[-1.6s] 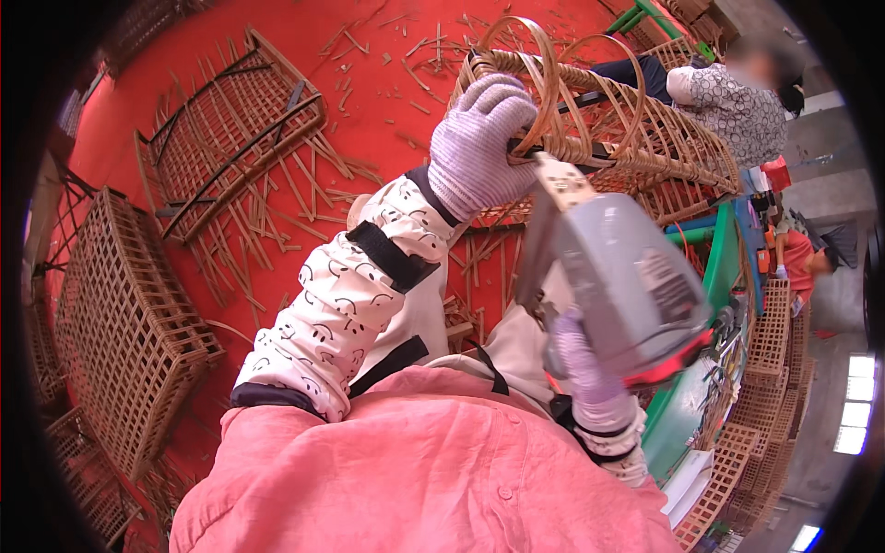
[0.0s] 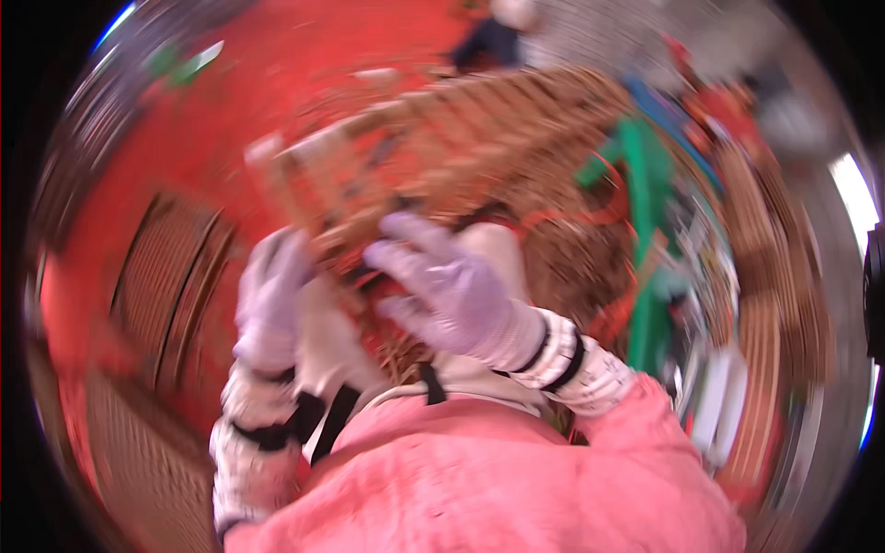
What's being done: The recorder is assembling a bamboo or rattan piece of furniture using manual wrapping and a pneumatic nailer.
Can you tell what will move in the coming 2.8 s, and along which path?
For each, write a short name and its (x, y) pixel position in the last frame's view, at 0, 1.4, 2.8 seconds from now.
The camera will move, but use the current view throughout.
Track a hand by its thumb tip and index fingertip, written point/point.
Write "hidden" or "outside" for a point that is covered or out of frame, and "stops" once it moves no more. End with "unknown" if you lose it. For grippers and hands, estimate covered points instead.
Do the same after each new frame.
woven rattan furniture frame: (442, 149) (469, 149) (660, 198)
pink-handled pruning shears: hidden (664, 479) (477, 276)
left hand: (316, 245)/(318, 229) (263, 150)/(315, 164) (372, 505)/(370, 407)
right hand: (406, 295)/(401, 241) (686, 486)/(689, 491) (516, 367)/(490, 321)

